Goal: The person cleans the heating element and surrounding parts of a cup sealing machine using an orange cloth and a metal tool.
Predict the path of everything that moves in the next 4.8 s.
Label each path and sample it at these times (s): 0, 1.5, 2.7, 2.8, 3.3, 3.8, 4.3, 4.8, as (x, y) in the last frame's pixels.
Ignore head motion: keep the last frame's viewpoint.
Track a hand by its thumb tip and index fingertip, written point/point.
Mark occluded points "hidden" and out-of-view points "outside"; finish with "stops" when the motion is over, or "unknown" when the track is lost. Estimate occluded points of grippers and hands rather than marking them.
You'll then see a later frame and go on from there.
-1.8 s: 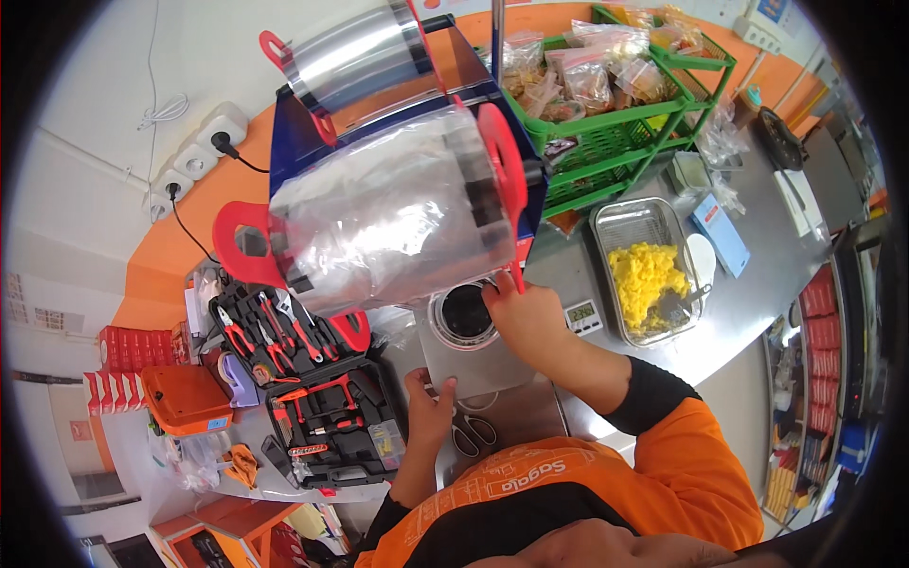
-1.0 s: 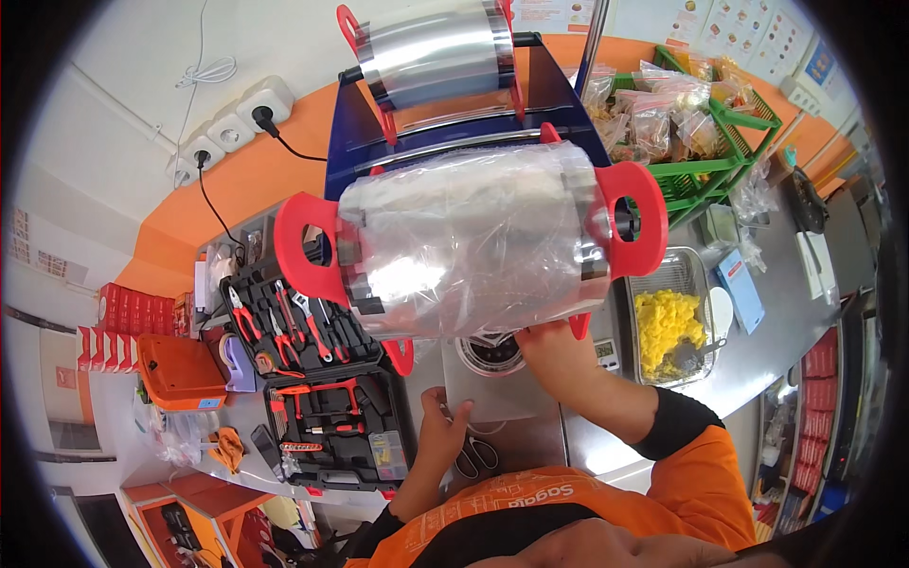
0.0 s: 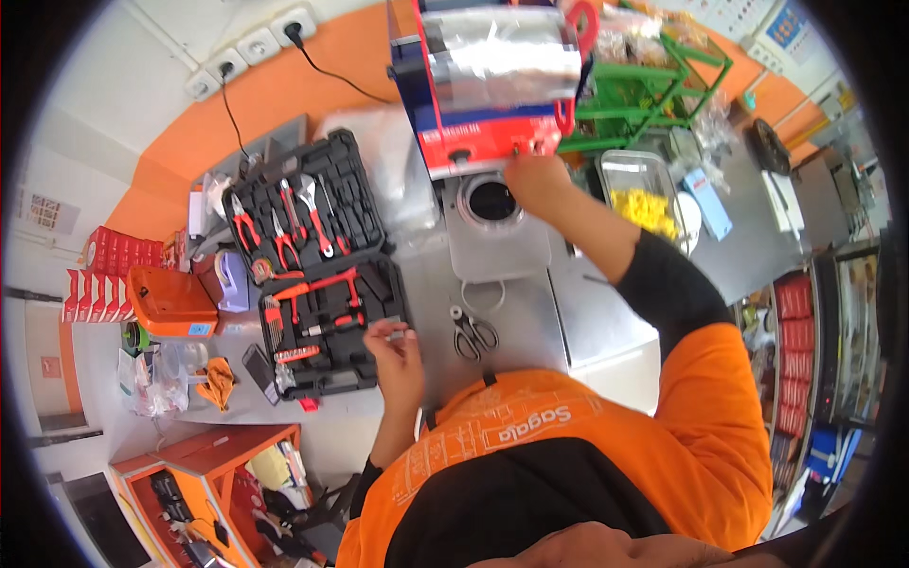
red and black screwdriver: hidden hidden hidden hidden hidden (503, 203) (554, 227) (527, 274)
left hand: (410, 335)/(386, 323) (359, 480)/(339, 477) (364, 479)/(343, 474) (365, 479)/(344, 474) (372, 478)/(350, 473) (385, 478)/(362, 473) (399, 464)/(384, 460) (356, 385)/(337, 376)
right hand: (521, 184)/(520, 182) (494, 193)/(486, 184) (514, 196)/(507, 191) (516, 193)/(509, 188) (520, 218)/(515, 216) (534, 209)/(521, 206) (571, 234)/(559, 223) (546, 280)/(528, 281)

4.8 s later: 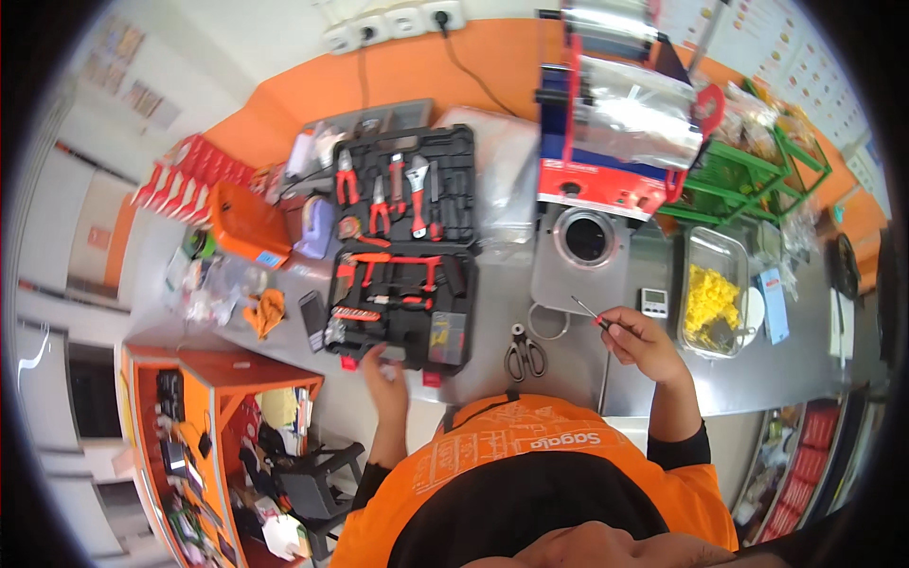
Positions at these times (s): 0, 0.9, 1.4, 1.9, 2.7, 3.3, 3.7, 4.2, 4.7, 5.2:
orange cloth: (264, 312) (264, 312) (264, 312) (269, 315) (508, 348) (588, 273) (582, 263) (597, 256) (601, 260) (605, 257)
red and black screwdriver: (596, 318) (491, 359) (468, 366) (449, 382) (606, 397) (625, 311) hidden hidden hidden hidden
left hand: (401, 363)/(388, 348) (353, 375)/(353, 376) (274, 332)/(264, 336) (251, 327)/(255, 322) (449, 255)/(484, 254) (540, 245)/(524, 229) (547, 254)/(542, 237) (559, 267)/(545, 236) (560, 267)/(547, 233) (548, 283)/(532, 254)
right hand: (611, 329)/(595, 325) (497, 369)/(490, 365) (468, 375)/(468, 369) (452, 395)/(452, 385) (605, 408)/(603, 397) (628, 323)/(626, 307) (592, 280)/(588, 269) (552, 267)/(559, 262) (529, 259)/(534, 241) (538, 228)/(540, 210)

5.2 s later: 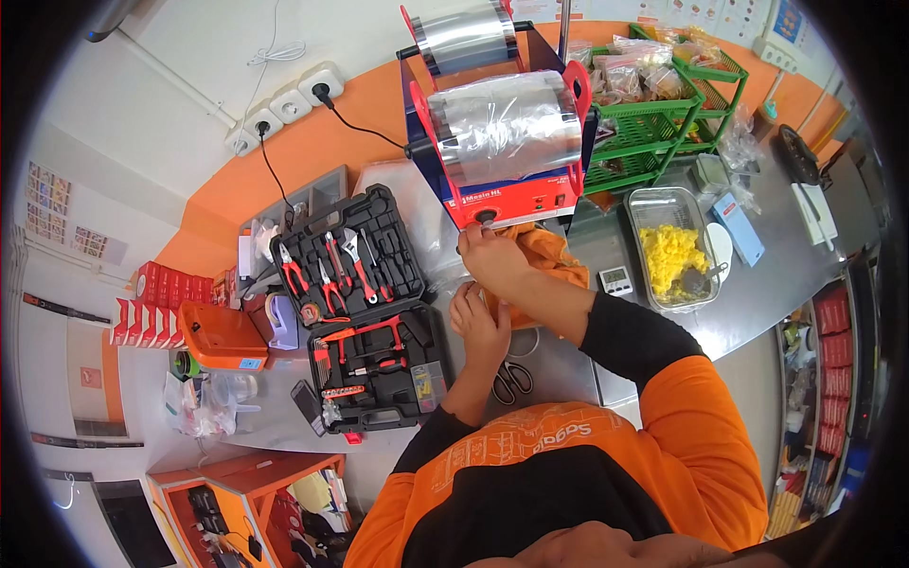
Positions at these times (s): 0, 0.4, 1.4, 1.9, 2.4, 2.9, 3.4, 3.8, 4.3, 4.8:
orange cloth: (547, 260) (551, 273) (538, 285) (547, 259) (546, 240) (547, 245) (549, 244) (534, 241) (547, 255) (607, 328)
red and black screwdriver: hidden hidden (537, 265) (550, 269) (577, 263) (580, 261) (581, 265) (557, 233) (589, 255) (639, 315)
left hand: (504, 303)/(478, 282) (512, 319)/(507, 306) (552, 365)/(551, 346) (551, 323)/(531, 291) (590, 313)/(581, 279) (519, 315)/(525, 311) (523, 322)/(537, 318) (524, 323)/(538, 321) (510, 351)/(503, 336) (586, 322)/(597, 300)
right hand: (475, 256)/(472, 238) (480, 253)/(478, 242) (532, 273)/(534, 264) (552, 274)/(548, 261) (569, 264)/(565, 254) (573, 260)/(569, 252) (575, 265)/(569, 257) (560, 233)/(555, 229) (609, 253)/(598, 251) (653, 307)/(642, 308)

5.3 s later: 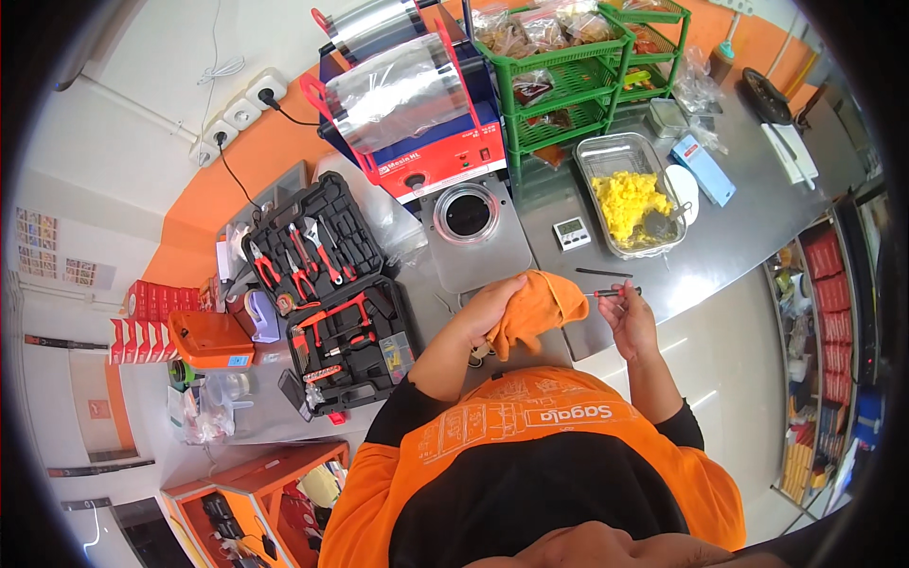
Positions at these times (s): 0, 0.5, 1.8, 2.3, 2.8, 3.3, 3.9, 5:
orange cloth: (537, 308) (541, 324) (680, 415) (652, 422) (515, 324) (491, 266) (500, 248) (491, 260)
red and black screwdriver: (612, 293) (621, 298) (697, 465) (712, 449) (616, 277) (556, 242) (557, 236) (506, 226)
left hand: (523, 274)/(540, 287) (527, 276)/(552, 287) (654, 418)/(645, 410) (640, 378)/(630, 377) (469, 294)/(469, 283) (455, 290)/(444, 275) (473, 268)/(465, 255) (493, 277)/(480, 246)
right hand: (630, 281)/(616, 289) (605, 309)/(606, 298) (694, 455)/(690, 458) (705, 431)/(699, 433) (598, 282)/(600, 278) (548, 247)/(545, 240) (548, 219)/(541, 219) (485, 223)/(497, 231)

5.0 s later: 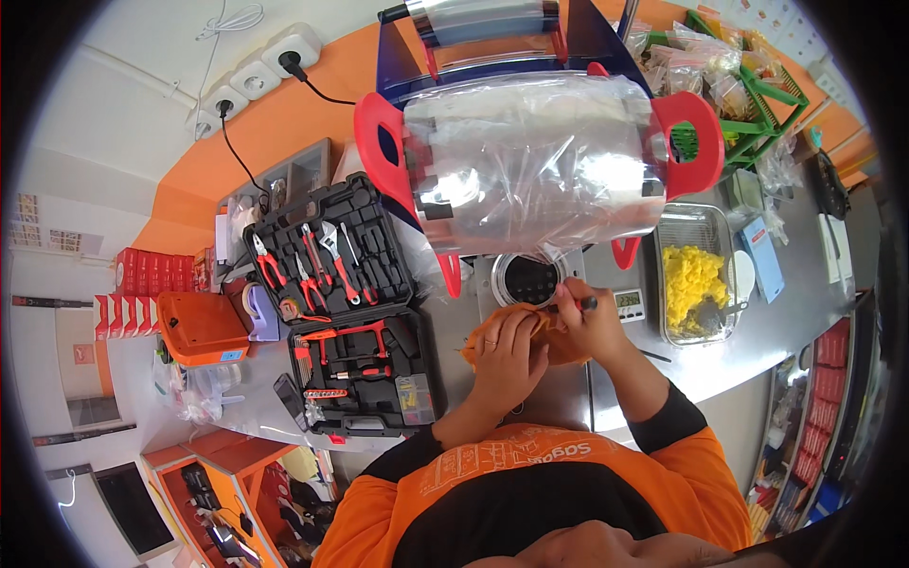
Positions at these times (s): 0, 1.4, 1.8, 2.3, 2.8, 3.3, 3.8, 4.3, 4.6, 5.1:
orange cloth: (547, 337) (547, 323) (559, 325) (568, 318) (575, 302) (563, 293) (555, 275) hidden hidden hidden
red and black screwdriver: (574, 304) (584, 310) (591, 301) (611, 277) (613, 262) (602, 255) (591, 248) (587, 247) (588, 247) (606, 271)
left hand: (542, 350)/(537, 316) (590, 332)/(579, 297) (535, 345)/(516, 309) (498, 316)/(470, 292) (502, 317)/(476, 290) (503, 314)/(476, 289) (508, 314)/(479, 288) (511, 313)/(482, 287) unknown
right hand: (551, 296)/(561, 305) (569, 293)/(574, 287) (572, 283)/(579, 281) (584, 260)/(581, 262) (593, 247)/(597, 245) (585, 245)/(579, 244) (568, 243)/(574, 243) (559, 247)/(573, 241) (562, 246)/(571, 244) (582, 259)/(591, 253)

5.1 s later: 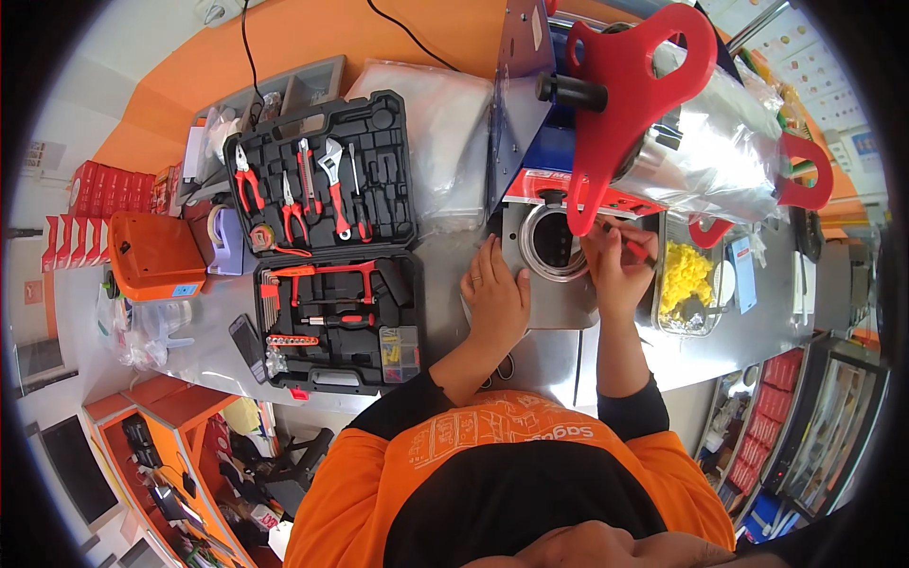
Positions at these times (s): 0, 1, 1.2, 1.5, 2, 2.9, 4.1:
orange cloth: hidden (613, 280) (608, 256) (604, 240) (558, 240) (586, 269) (560, 366)
red and black screwdriver: (633, 248) (604, 234) (583, 223) (571, 218) (574, 253) (608, 250) (628, 286)
left hand: (524, 273)/(496, 242) (526, 273)/(499, 242) (527, 273)/(500, 240) (526, 278)/(501, 241) (513, 284)/(493, 242) (591, 307)/(592, 301) (536, 358)/(537, 353)
right hand: (613, 232)/(621, 229) (583, 215)/(581, 219) (564, 213)/(566, 214) (546, 217)/(549, 214) (554, 264)/(558, 257) (602, 271)/(615, 262) (615, 281)/(609, 273)

